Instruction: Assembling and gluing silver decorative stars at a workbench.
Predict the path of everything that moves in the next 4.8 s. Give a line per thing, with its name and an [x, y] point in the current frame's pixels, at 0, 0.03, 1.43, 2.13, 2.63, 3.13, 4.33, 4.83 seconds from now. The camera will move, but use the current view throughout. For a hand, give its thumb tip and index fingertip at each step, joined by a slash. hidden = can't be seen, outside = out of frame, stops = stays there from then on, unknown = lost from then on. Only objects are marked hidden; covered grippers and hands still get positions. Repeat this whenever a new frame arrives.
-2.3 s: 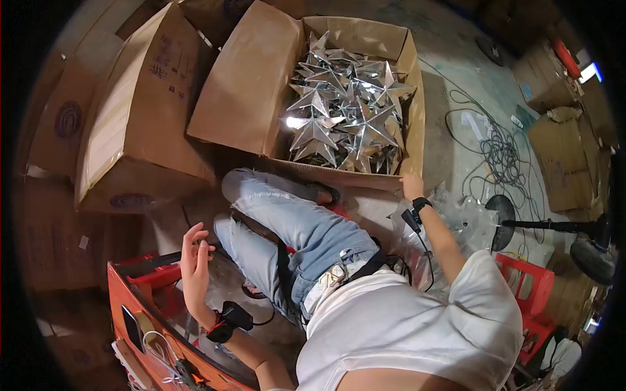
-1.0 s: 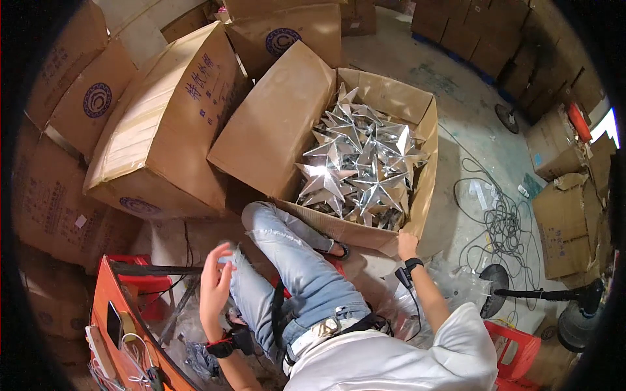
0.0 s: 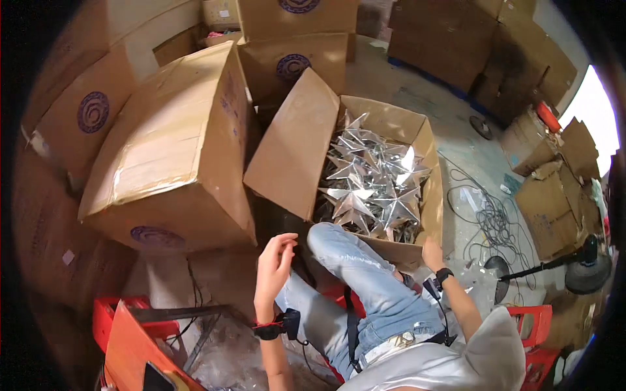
open cardboard box of silver stars: [370, 178] [372, 178] [408, 185] [387, 177] [380, 177] [378, 193] [360, 201] [370, 173]
left hand: [289, 247]/[294, 238] [296, 243]/[300, 234] [374, 233]/[381, 223] [364, 235]/[363, 227] [345, 247]/[342, 248] [339, 269]/[336, 269] [235, 211]/[218, 192] [240, 205]/[226, 184]
right hand: [425, 245]/[427, 245] [429, 246]/[431, 246] [502, 280]/[501, 280] [406, 239]/[408, 242] [385, 258]/[388, 257] [384, 278]/[384, 278] [397, 155]/[394, 155] [398, 161]/[398, 161]

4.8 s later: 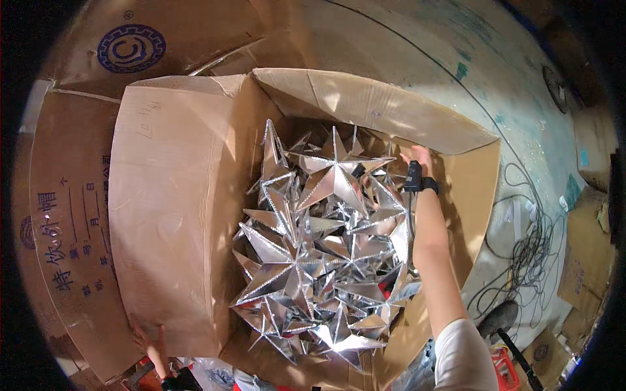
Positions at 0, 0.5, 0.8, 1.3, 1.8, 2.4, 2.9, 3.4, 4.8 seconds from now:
open cardboard box of silver stars: [323, 230] [324, 239] [325, 240] [330, 244] [329, 257] [306, 262] [307, 258] [323, 242] [301, 305]
silver star with beaded ridges: [335, 164] [335, 164] [335, 164] [330, 185] [321, 213] [313, 233] [309, 228] [309, 228] outside
left hand: [150, 316]/[127, 311] [153, 317]/[129, 307] [212, 309]/[183, 284] [348, 215]/[320, 209] [329, 248]/[300, 231] [309, 277]/[286, 255] [301, 282]/[290, 261] [277, 268]/[242, 248] outside/[173, 388]
right hand: [410, 145]/[411, 142] [411, 160]/[408, 159] [402, 180]/[404, 182] [417, 196]/[411, 191] [436, 198]/[435, 185] [554, 52]/[532, 42] [445, 20]/outside [400, 108]/[404, 106] outside

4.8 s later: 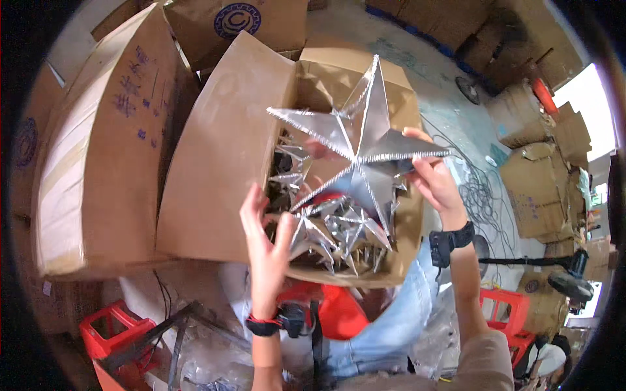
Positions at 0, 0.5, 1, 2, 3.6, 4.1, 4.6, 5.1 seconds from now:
silver star with beaded ridges: [356, 159] [366, 290] [337, 301] outside outside outside outside outside
left hand: [289, 218]/[263, 187] [343, 341]/[333, 305] [328, 353]/[307, 335] outside outside outside outside unknown
right hand: [414, 159]/[405, 131] [437, 330]/[439, 287] [418, 348]/[436, 334] outside outside unknown

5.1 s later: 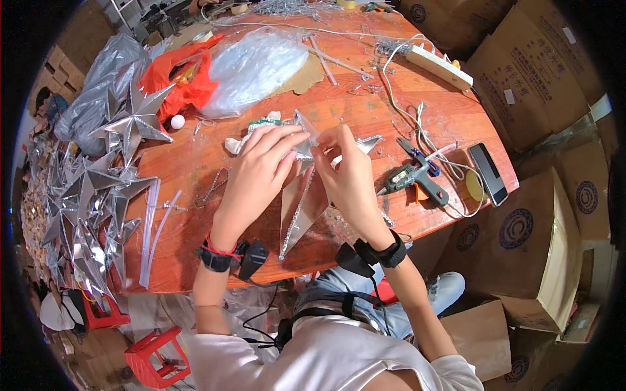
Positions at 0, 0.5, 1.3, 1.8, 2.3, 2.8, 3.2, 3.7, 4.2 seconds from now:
silver star with beaded ridges: [311, 171] [319, 185] [312, 172] [317, 170] [323, 170] stops
green hot glue gun: [415, 178] [415, 178] [410, 181] [440, 173] [391, 172] [389, 170] [391, 170] [389, 168] [417, 171]
left hand: [291, 153]/[301, 137] [313, 158]/[315, 149] [308, 147]/[307, 141] [308, 148]/[306, 143] [310, 156]/[308, 149] [311, 156]/[308, 151] [312, 159]/[310, 154] stops
right hand: [317, 153]/[325, 143] [329, 155]/[338, 147] [418, 194]/[430, 181] [432, 199]/[443, 188] [389, 196]/[390, 178] [385, 194]/[388, 179] [387, 194]/[390, 185] [386, 193]/[388, 182] [412, 194]/[415, 181]

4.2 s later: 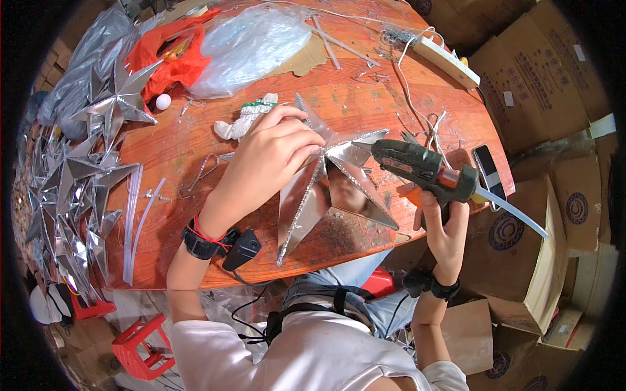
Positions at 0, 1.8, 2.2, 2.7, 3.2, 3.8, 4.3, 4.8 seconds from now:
silver star with beaded ridges: [323, 156] [292, 113] stops
green hot glue gun: [428, 170] [423, 184] stops
left hand: [312, 149]/[315, 144] [343, 278]/[355, 274] [354, 301]/[367, 303] [327, 302]/[333, 301] [320, 300]/[331, 300] [320, 296]/[325, 294] [332, 305]/[347, 299] [220, 238]/[227, 230]
right hand: [420, 194]/[424, 180] [397, 292]/[398, 293] [365, 309]/[368, 306] [352, 340]/[352, 331] [353, 338]/[352, 330] [352, 332]/[352, 327] [401, 316]/[400, 318] [421, 263]/[422, 267]

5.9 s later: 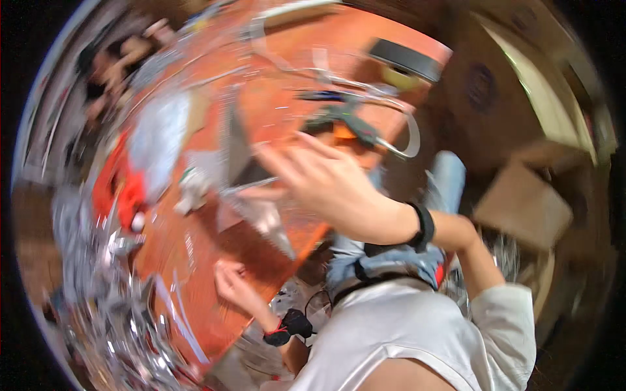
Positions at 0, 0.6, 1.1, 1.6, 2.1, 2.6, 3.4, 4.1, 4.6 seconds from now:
silver star with beaded ridges: [240, 186] [503, 254] [465, 278] hidden hidden hidden hidden hidden hidden
silver star with beaded ridges: [109, 332] [109, 332] [109, 332] [109, 332] [109, 332] [109, 332] [113, 318] [90, 322] [462, 39]
left hand: [221, 264]/[237, 269] [277, 190]/[279, 185] [307, 186]/[304, 190] [198, 291]/[203, 293] [209, 308]/[207, 309] [211, 307]/[207, 307] [222, 291]/[217, 294] [217, 294]/[214, 295] [209, 296]/[207, 295]
right hand: [291, 189]/[270, 150] [484, 284]/[491, 278] [439, 276]/[437, 278] [424, 166]/[430, 172] [350, 205]/[345, 206] [354, 192]/[334, 205] [128, 303]/[120, 293] [115, 278]/[103, 263] [464, 137]/[431, 121]

